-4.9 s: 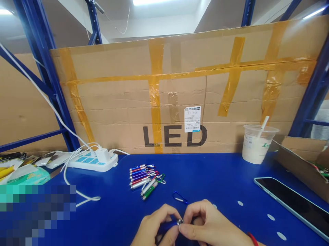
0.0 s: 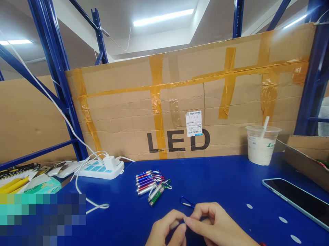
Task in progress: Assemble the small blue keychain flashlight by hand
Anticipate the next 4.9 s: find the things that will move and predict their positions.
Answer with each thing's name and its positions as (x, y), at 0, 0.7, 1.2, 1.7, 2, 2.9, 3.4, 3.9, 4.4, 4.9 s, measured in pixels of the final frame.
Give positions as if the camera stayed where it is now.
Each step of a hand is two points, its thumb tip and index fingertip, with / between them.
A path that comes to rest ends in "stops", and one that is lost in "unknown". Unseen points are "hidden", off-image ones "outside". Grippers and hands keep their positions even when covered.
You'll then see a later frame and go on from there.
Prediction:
blue flashlight body: hidden (179, 221) (178, 216) (176, 225) (179, 230) (183, 226) (178, 234) (177, 228) (175, 225) (177, 227)
small metal flashlight end cap: hidden hidden hidden (187, 219) (190, 227) (190, 225) (192, 243) (191, 234) (188, 228) (191, 222)
left hand: (190, 223)/(191, 231) (190, 220)/(192, 230) (186, 214)/(189, 220) (185, 222)/(186, 227) (186, 231)/(188, 230) (183, 222)/(188, 231) (186, 240)/(188, 232) (184, 228)/(185, 230) (183, 226)/(185, 227) (186, 225)/(193, 223)
right hand: (183, 214)/(192, 221) (182, 214)/(192, 221) (180, 211)/(188, 217) (180, 217)/(191, 221) (182, 223)/(194, 226) (187, 224)/(189, 231) (191, 242)/outside (198, 231)/(198, 245) (189, 220)/outside (191, 238)/outside

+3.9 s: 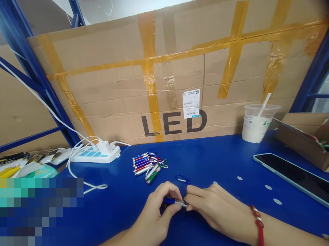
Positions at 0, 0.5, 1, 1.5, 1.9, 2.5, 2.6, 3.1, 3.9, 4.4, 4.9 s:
blue flashlight body: (172, 202) (171, 199) (173, 201) (167, 188) (162, 181) (146, 170) (146, 172) (176, 195) (175, 171) (173, 170) (171, 175)
small metal flashlight end cap: (185, 204) (183, 200) (186, 195) (189, 193) (189, 193) (189, 190) (189, 189) (189, 187) (186, 187) (190, 185) (189, 178)
left hand: (179, 201)/(180, 203) (179, 199)/(180, 200) (181, 198)/(188, 196) (175, 187)/(173, 185) (173, 182)/(167, 179) (154, 167)/(153, 164) (151, 167)/(151, 164) (183, 200)/(181, 197) (178, 171)/(182, 166) (178, 170)/(178, 167) (184, 170)/(182, 176)
right hand: (192, 202)/(191, 212) (184, 194)/(192, 220) (185, 208)/(190, 231) (186, 177)/(190, 185) (187, 200)/(184, 192) (191, 191)/(190, 181) (193, 189)/(192, 181) (189, 190)/(190, 186) (184, 191)/(187, 188) (191, 183)/(186, 181) (189, 182)/(189, 179)

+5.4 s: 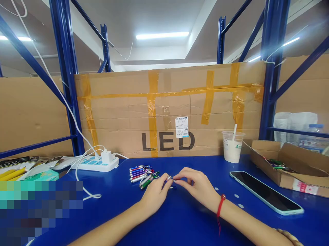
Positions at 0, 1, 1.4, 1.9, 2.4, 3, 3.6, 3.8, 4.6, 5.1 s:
blue flashlight body: (168, 180) (170, 182) (170, 181) (171, 187) (175, 199) (173, 196) (177, 192) (175, 187) stops
small metal flashlight end cap: (173, 179) (176, 179) (176, 178) (179, 185) (183, 199) (180, 192) (182, 192) (181, 190) (178, 187) (178, 187)
left hand: (171, 179)/(170, 187) (174, 182)/(177, 186) (174, 182)/(177, 186) (177, 187)/(181, 190) (179, 201)/(182, 206) (178, 198)/(182, 204) (178, 194)/(186, 193) (176, 190)/(181, 192) (174, 189)/(178, 192) (174, 189)/(178, 189)
right hand: (176, 179)/(173, 180) (177, 180)/(175, 178) (177, 177)/(174, 175) (178, 182)/(175, 177) (180, 200)/(184, 208) (178, 194)/(183, 209) (179, 191)/(182, 204) (176, 185)/(179, 199) (180, 184)/(179, 179) (182, 182)/(181, 178)

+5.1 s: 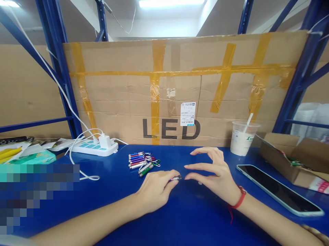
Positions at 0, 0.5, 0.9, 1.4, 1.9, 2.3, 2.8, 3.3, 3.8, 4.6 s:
blue flashlight body: (174, 178) (173, 177) (173, 177) (175, 178) (173, 178) (173, 176) (173, 173) (172, 170) (173, 172) (173, 175)
small metal flashlight end cap: (180, 178) (179, 176) (180, 177) (180, 179) (178, 178) (177, 177) (178, 174) (178, 170) (179, 172) (179, 174)
left hand: (176, 179)/(180, 180) (174, 178)/(177, 179) (175, 178)/(178, 179) (176, 178)/(180, 182) (174, 178)/(178, 180) (174, 176)/(179, 178) (174, 174)/(180, 174) (174, 170)/(177, 171) (176, 172)/(178, 176) (177, 175)/(179, 176)
right hand: (186, 173)/(185, 169) (184, 173)/(182, 167) (182, 177)/(182, 177) (180, 178)/(182, 180) (177, 179)/(178, 183) (176, 177)/(180, 186) (179, 175)/(181, 181) (179, 173)/(179, 170) (179, 174)/(179, 172) (179, 174)/(180, 180)

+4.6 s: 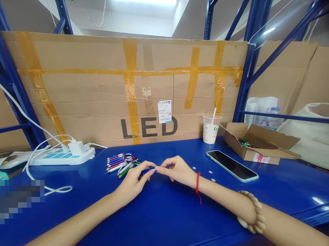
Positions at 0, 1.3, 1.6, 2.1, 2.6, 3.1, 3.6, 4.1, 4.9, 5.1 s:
blue flashlight body: (151, 170) (151, 176) (151, 171) (149, 166) (151, 171) (147, 167) (150, 170) (146, 165) (149, 170) (148, 171)
small metal flashlight end cap: (156, 169) (155, 175) (155, 170) (156, 164) (157, 170) (150, 166) (153, 170) (149, 163) (153, 169) (154, 169)
left hand: (153, 170)/(157, 170) (151, 174)/(155, 179) (150, 170)/(157, 169) (151, 166)/(155, 165) (153, 171)/(157, 169) (148, 167)/(153, 158) (153, 170)/(157, 163) (147, 164)/(153, 161) (152, 170)/(156, 171) (153, 171)/(154, 172)
right hand: (155, 168)/(158, 174) (152, 173)/(160, 184) (153, 168)/(156, 178) (157, 163)/(157, 163) (155, 171)/(158, 171) (147, 166)/(153, 170) (149, 172)/(159, 177) (148, 163)/(153, 165) (151, 168)/(156, 169) (152, 169)/(157, 171)

